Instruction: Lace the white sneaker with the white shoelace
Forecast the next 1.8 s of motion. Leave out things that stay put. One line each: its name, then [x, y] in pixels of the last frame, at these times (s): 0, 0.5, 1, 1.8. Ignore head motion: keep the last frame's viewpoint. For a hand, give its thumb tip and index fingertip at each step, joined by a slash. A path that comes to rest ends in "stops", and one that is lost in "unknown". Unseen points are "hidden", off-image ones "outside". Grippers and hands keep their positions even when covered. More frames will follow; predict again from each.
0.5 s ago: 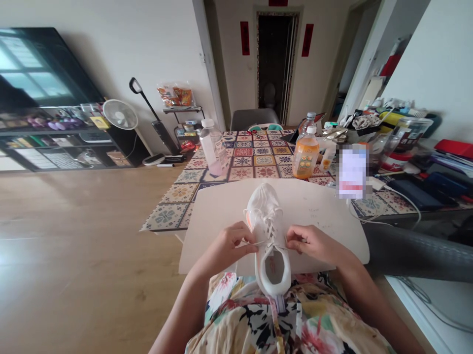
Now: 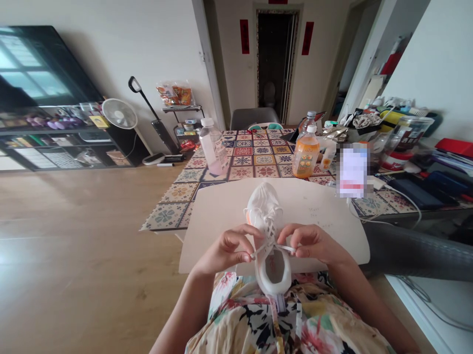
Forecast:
left hand: [253, 259]/[250, 262] [275, 249]/[275, 254] [277, 245]/[271, 247] [274, 242]/[271, 243]
right hand: [296, 257]/[297, 257] [275, 240]/[272, 241] [277, 245]/[278, 248] [274, 239]/[273, 246]

